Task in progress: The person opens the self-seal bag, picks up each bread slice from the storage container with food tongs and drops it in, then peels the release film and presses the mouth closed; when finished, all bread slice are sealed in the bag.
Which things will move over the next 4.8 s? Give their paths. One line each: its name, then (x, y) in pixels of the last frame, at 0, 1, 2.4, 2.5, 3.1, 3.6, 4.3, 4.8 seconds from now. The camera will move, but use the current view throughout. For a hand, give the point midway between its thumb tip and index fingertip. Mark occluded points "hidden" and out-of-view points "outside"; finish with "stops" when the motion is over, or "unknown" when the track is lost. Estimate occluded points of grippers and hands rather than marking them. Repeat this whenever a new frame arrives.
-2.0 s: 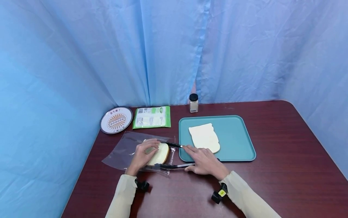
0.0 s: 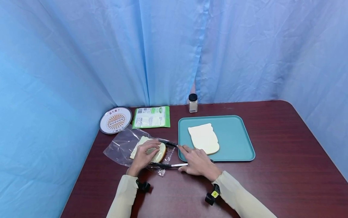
black-tipped metal food tongs: (179, 156) (183, 156) (224, 163) (225, 163) (230, 167) (227, 169) (223, 168) (221, 168)
right hand: (181, 156) (184, 157) (224, 160) (225, 161) (230, 164) (228, 167) (224, 166) (223, 166)

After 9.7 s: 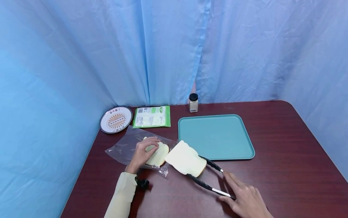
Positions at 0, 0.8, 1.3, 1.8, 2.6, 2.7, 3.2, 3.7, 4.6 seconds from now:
black-tipped metal food tongs: (223, 183) (217, 181) (213, 181) (211, 182) (205, 177) (204, 177) (200, 173) (197, 170) (193, 167)
white bread slice: (186, 159) (181, 158) (177, 160) (174, 161) (169, 160) (168, 159) (165, 157) (163, 155) (159, 154)
right hand: (223, 183) (217, 181) (214, 180) (212, 181) (206, 176) (205, 175) (201, 172) (198, 170) (194, 168)

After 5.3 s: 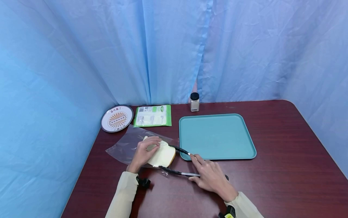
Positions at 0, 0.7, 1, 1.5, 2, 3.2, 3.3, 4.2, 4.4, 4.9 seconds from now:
black-tipped metal food tongs: (190, 165) (186, 163) (184, 162) (182, 161) (180, 160) (177, 160) (177, 159) (191, 162) (195, 162) (207, 157)
white bread slice: (157, 152) (154, 150) (153, 151) (151, 150) (149, 149) stops
right hand: (191, 165) (188, 163) (186, 163) (184, 162) (182, 161) (179, 160) (180, 159) (192, 162) (196, 162) (208, 158)

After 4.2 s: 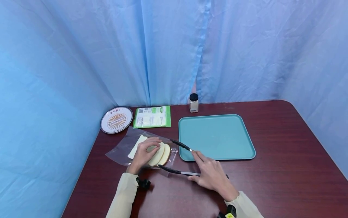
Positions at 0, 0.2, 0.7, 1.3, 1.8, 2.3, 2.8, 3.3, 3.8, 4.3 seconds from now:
black-tipped metal food tongs: (191, 163) (194, 162) (207, 157) (232, 149) (251, 147) (267, 147) (273, 148) stops
right hand: (192, 163) (195, 163) (207, 158) (231, 149) (250, 145) (265, 144) (273, 147) (273, 146) (274, 146) (255, 144)

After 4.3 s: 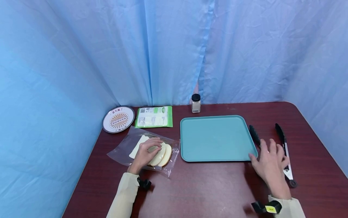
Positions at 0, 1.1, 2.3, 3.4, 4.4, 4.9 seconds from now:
left hand: (165, 147) (166, 148) (166, 147) (173, 147) (167, 142) (167, 142)
right hand: (258, 146) (178, 175) (163, 193) (159, 196) (168, 184) (169, 184)

